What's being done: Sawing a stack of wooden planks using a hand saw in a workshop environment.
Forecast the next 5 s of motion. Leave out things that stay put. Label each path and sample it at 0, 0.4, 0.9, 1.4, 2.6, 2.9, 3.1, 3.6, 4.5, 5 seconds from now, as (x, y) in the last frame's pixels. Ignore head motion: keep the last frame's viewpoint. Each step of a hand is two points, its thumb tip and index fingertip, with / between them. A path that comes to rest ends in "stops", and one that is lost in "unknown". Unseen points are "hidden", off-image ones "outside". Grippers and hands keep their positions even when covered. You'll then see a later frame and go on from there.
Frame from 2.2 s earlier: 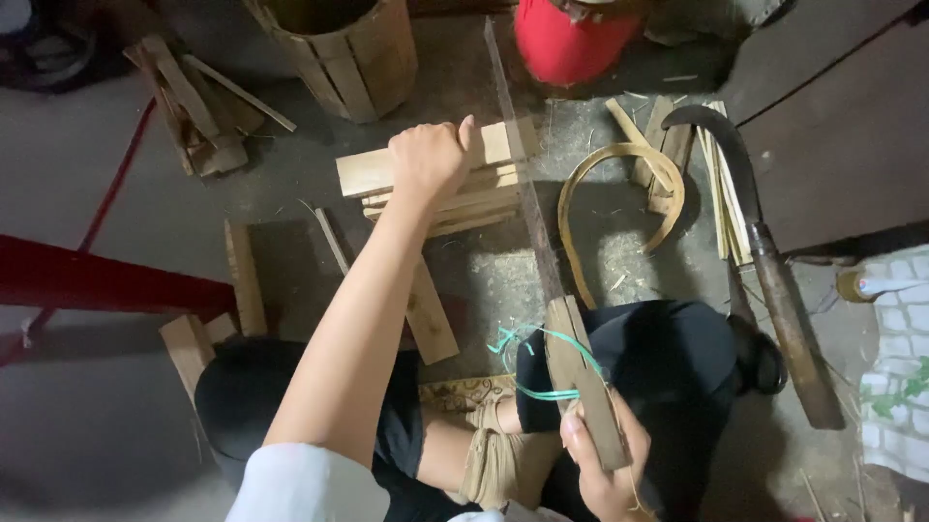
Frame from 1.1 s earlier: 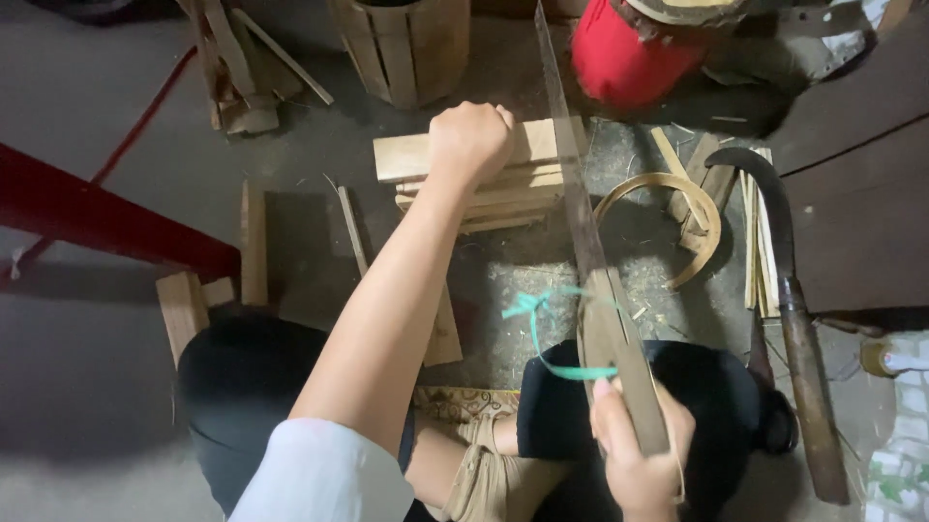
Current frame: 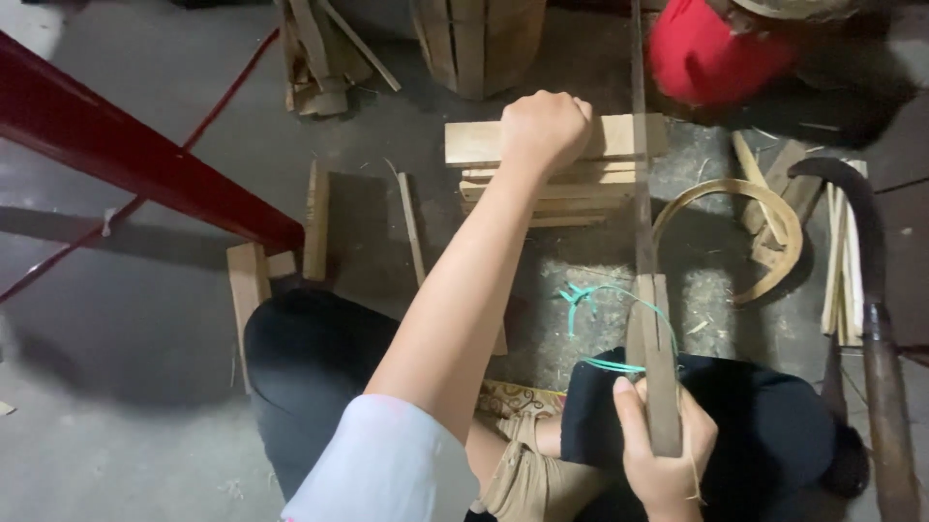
hand saw with wooden handle: (646, 261) (653, 260) (653, 259) (668, 252) (669, 227) (661, 294) (663, 250) (664, 291) (657, 178) (665, 227)
left hand: (577, 103)/(560, 131) (583, 104)/(565, 129) (584, 101)/(565, 127) (584, 107)/(565, 133) (601, 111)/(579, 135) stops
right hand: (624, 389)/(629, 406) (630, 389)/(635, 413) (627, 388)/(631, 408) (670, 394)/(703, 347) (662, 363)/(670, 381) (649, 446)/(651, 470) (650, 385)/(661, 410) (648, 412)/(649, 426) (639, 299)/(646, 310) (659, 363)/(666, 371)

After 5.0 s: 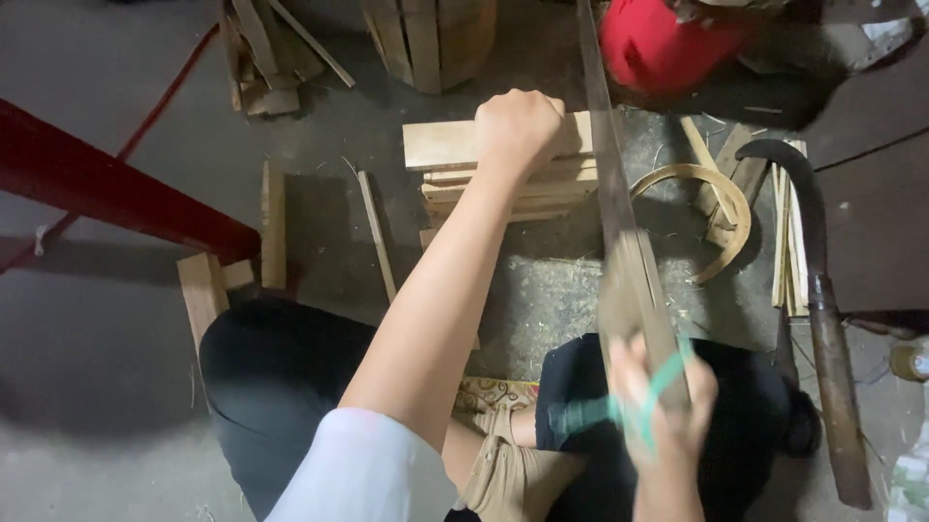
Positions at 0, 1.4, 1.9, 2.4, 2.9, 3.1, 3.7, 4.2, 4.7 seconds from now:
hand saw with wooden handle: (618, 218) (614, 194) (625, 284) (608, 167) (622, 308) (621, 300) (614, 197) (612, 185) (610, 166)
left hand: (548, 106)/(533, 131) (551, 107)/(533, 133) (547, 114)/(531, 136) (531, 137)/(526, 158) (541, 117)/(534, 143) (538, 123)/(530, 150) (554, 122)/(539, 144) (545, 111)/(532, 134) (539, 112)/(536, 136)
right hand: (622, 352)/(629, 360) (603, 325)/(604, 336) (627, 438)/(632, 469) (603, 279)/(609, 299) (605, 450)/(621, 461) (625, 455)/(636, 447) (601, 329)/(603, 336) (608, 320)/(625, 320) (596, 294)/(601, 307)

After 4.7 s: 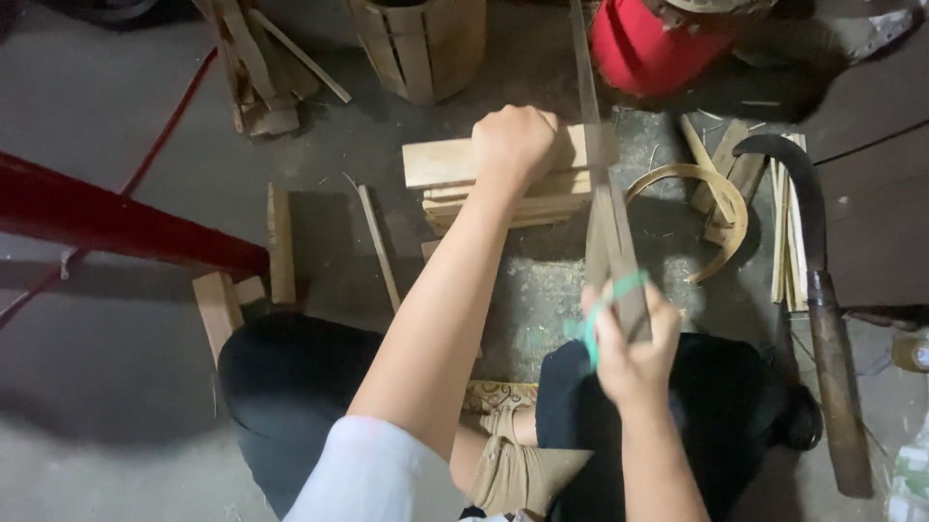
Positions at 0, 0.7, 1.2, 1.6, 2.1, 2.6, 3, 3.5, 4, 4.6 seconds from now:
hand saw with wooden handle: (599, 174) (601, 166) (623, 221) (612, 228) (601, 234) (615, 231) stops
short flat wooden plank: (430, 249) (430, 249) (430, 249) (430, 249) (430, 249) (430, 249) (430, 249) (447, 296) (447, 297) (411, 264)
left hand: (532, 120)/(530, 143) (545, 119)/(532, 135) (540, 95)/(525, 115) (542, 102)/(527, 122) (549, 119)/(537, 135) (557, 78)/(532, 110) (426, 216)/(420, 215) (461, 279)/(431, 279) (459, 274)/(417, 259) (543, 75)/(526, 85)
right hand: (589, 297)/(595, 310) (594, 300)/(600, 307) (641, 371)/(678, 351) (607, 368)/(609, 377) (584, 371)/(592, 376) (609, 366)/(614, 378) (617, 373)/(625, 379) (628, 398)/(621, 372) (611, 366)/(614, 380) (608, 367)/(609, 382)

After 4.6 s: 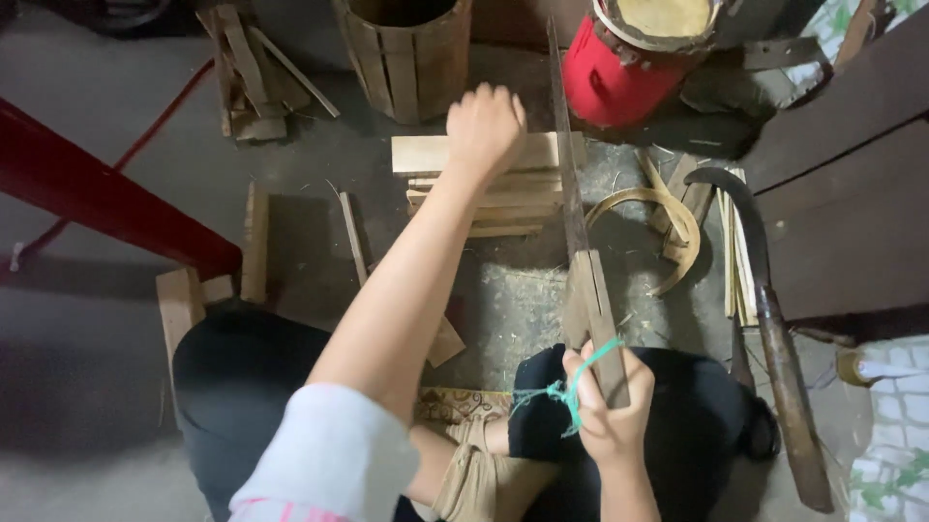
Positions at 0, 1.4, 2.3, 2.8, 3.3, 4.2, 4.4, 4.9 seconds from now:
hand saw with wooden handle: (578, 236) (586, 243) (572, 195) (567, 172) (581, 202) (580, 192) (592, 266) (576, 204)
left hand: (513, 98)/(499, 107) (517, 137)/(504, 150) (516, 135)/(502, 152) (518, 128)/(503, 155) (525, 121)/(506, 152) (521, 142)/(506, 150) (517, 130)/(509, 151) (518, 150)/(508, 158)
right hand: (573, 360)/(574, 374) (597, 374)/(609, 372) (560, 311)/(576, 298) (574, 295)/(587, 275) (591, 329)/(626, 314) (599, 319)/(602, 299) (591, 411)/(598, 404) (581, 330)/(589, 331)

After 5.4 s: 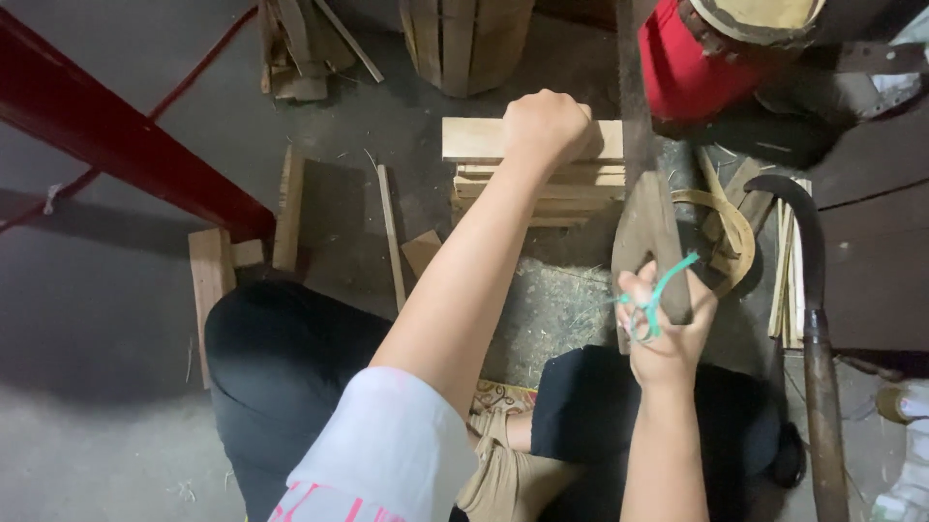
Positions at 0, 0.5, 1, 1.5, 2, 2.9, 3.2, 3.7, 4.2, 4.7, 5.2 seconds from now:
hand saw with wooden handle: (642, 162) (645, 236) (646, 276) (649, 167) (647, 201) (644, 156) (648, 276) (644, 159) (649, 164) (649, 296) (651, 176)
left hand: (576, 138)/(558, 141) (576, 130)/(560, 138) (580, 122)/(564, 138) (576, 125)/(561, 137) (583, 121)/(563, 137) (571, 127)/(556, 133) (580, 127)/(561, 136) (578, 113)/(559, 129) (583, 133)/(567, 139) (584, 127)/(567, 136) (578, 121)/(560, 128)
right hand: (625, 285)/(637, 281) (631, 373)/(635, 383) (629, 342)/(628, 348) (652, 313)/(665, 278) (639, 328)/(677, 319) (635, 277)/(642, 287) (664, 493)/(649, 419) (629, 278)/(631, 283) (622, 285)/(629, 288) (627, 447)/(642, 452) (637, 300)/(646, 307)

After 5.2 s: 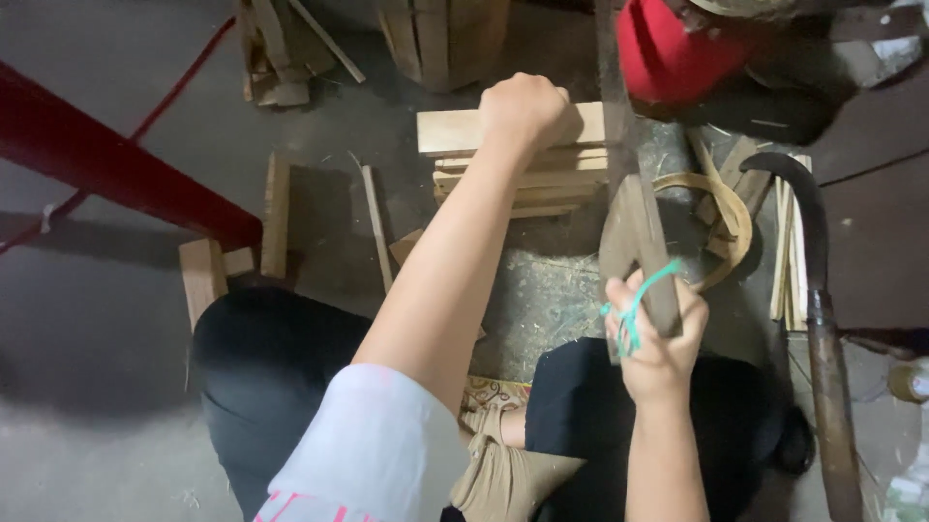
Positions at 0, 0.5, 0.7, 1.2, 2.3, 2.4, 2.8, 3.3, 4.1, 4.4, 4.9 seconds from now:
hand saw with wooden handle: (624, 162) (633, 191) (628, 172) (623, 160) (632, 309) (625, 284) (630, 203) (620, 143) (619, 153) (647, 289) (626, 175)
left hand: (554, 112)/(538, 121) (557, 109)/(543, 123) (557, 109)/(541, 114) (553, 92)/(537, 114) (555, 104)/(536, 115) (551, 102)/(535, 116) (550, 105)/(534, 111) (556, 114)/(540, 122) (550, 97)/(540, 119) (564, 106)/(552, 115) (562, 121)/(549, 127)
right hand: (618, 290)/(628, 297) (635, 315)/(637, 316) (619, 312)/(628, 312) (614, 300)/(635, 291) (637, 475)/(635, 486) (613, 436)/(622, 446) (639, 360)/(662, 336) (628, 283)/(653, 269) (614, 287)/(628, 297) (638, 457)/(644, 455) (616, 310)/(619, 310)

